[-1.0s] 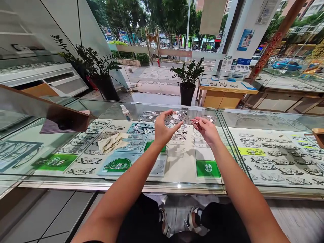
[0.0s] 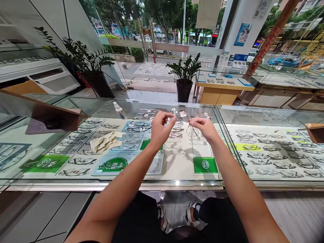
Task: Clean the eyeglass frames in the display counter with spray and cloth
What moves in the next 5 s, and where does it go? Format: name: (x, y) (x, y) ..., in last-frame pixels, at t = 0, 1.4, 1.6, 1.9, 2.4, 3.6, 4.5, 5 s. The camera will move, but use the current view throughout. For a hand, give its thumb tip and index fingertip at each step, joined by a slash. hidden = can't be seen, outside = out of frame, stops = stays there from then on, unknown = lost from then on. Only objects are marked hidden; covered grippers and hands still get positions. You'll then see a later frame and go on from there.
thin-rimmed eyeglasses with tag: (187, 124) (211, 127) (211, 128) (210, 127) hidden hidden hidden hidden
left hand: (178, 118)/(175, 118) (204, 130)/(204, 132) (206, 132)/(205, 134) (206, 128)/(205, 128) (203, 113)/(205, 112) (202, 114)/(201, 113) (202, 117)/(201, 117) (204, 125)/(203, 124)
right hand: (189, 123)/(190, 125) (256, 105)/(246, 119) (252, 104)/(241, 118) (249, 104)/(235, 115) (243, 107)/(234, 118) (229, 108)/(228, 119) stops

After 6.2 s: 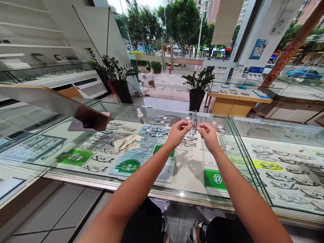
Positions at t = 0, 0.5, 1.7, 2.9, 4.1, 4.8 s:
thin-rimmed eyeglasses with tag: (194, 124) (193, 125) (194, 124) (195, 123) (200, 123) (213, 118)
small white spray bottle: (141, 116) (141, 116) (141, 116) (141, 116) (140, 115) (169, 111)
left hand: (192, 125)/(191, 127) (193, 127)/(192, 128) (193, 128)/(192, 130) (192, 129)/(192, 130) (152, 119)/(146, 115) (176, 119)/(169, 113)
right hand: (197, 127)/(199, 132) (196, 128)/(196, 131) (199, 127)/(200, 131) (191, 134)/(190, 127) (198, 131)/(193, 131) (209, 123)/(204, 126)

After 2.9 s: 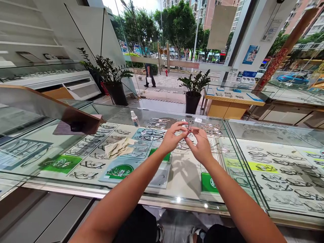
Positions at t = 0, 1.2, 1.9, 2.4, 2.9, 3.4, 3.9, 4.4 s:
thin-rimmed eyeglasses with tag: (191, 126) (196, 127) (210, 121) (196, 128) (190, 133) (192, 131) (197, 128) (204, 122)
small white spray bottle: (135, 118) (134, 118) (165, 114) (174, 131) (180, 135) (184, 137) (190, 141) (133, 115)
left hand: (188, 132)/(188, 133) (147, 122)/(141, 118) (171, 122)/(165, 116) (172, 118)/(178, 136) (184, 128)/(183, 140) (187, 129)/(185, 144) (192, 135)/(188, 148) (138, 118)/(136, 116)
right hand: (187, 138)/(186, 130) (194, 134)/(189, 134) (206, 127)/(201, 129) (196, 131)/(192, 137) (190, 136)/(189, 143) (198, 130)/(196, 135) (202, 128)/(198, 133) (205, 127)/(202, 131)

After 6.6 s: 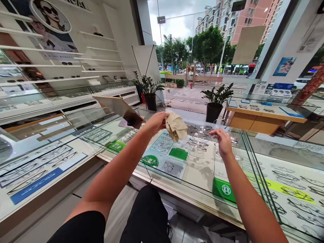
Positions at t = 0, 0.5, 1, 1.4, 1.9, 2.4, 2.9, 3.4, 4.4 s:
thin-rimmed eyeglasses with tag: (219, 128) (213, 131) (208, 130) (205, 130) (203, 130) (203, 131) stops
beige cleaning cloth: (176, 126) (208, 127) (208, 126) (206, 128) (207, 128) (205, 129) stops
left hand: (172, 115)/(169, 117) (206, 121)/(203, 121) (204, 125)/(203, 128) (207, 128)/(204, 128) (207, 129)/(206, 130) (208, 130)/(205, 132) (204, 127)/(205, 130) (203, 125)/(203, 130) (203, 125)/(203, 128)
right hand: (216, 131)/(213, 134) (214, 130)/(210, 133) (209, 132)/(207, 136) (206, 133)/(204, 137) (206, 133)/(204, 137) (204, 133)/(203, 138) (206, 134)/(205, 139) (203, 136)/(201, 139) (204, 136)/(202, 136)

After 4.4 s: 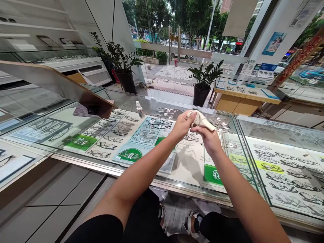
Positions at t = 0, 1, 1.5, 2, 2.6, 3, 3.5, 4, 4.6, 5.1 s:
thin-rimmed eyeglasses with tag: (196, 122) (197, 122) (195, 124) (197, 121) (193, 134) (192, 130) (196, 128) (199, 131) stops
beige cleaning cloth: (200, 120) (202, 120) (200, 122) (203, 118) (197, 140) (200, 139) (201, 134) (204, 136) (205, 138) (207, 138)
left hand: (199, 113)/(198, 117) (199, 113)/(198, 118) (197, 111)/(196, 119) (196, 108)/(197, 117) (198, 123)/(198, 131) (200, 130)/(200, 133) (203, 127)/(205, 129) (207, 129)/(205, 133) (207, 137)/(200, 136) (211, 133)/(199, 135)
right hand: (199, 127)/(197, 128) (198, 127)/(196, 128) (196, 128)/(193, 129) (198, 126)/(194, 128) (213, 137)/(210, 141) (213, 123)/(209, 121) (207, 120)/(203, 122) (207, 124)/(206, 125) stops

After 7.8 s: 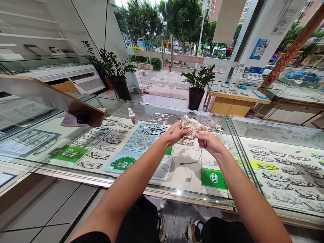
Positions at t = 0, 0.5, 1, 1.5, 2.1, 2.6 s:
left hand: (195, 130)/(194, 128) (193, 125)/(195, 128) (196, 133)/(196, 129) (193, 128)/(194, 127) (194, 122)/(195, 129) (196, 129)/(192, 131)

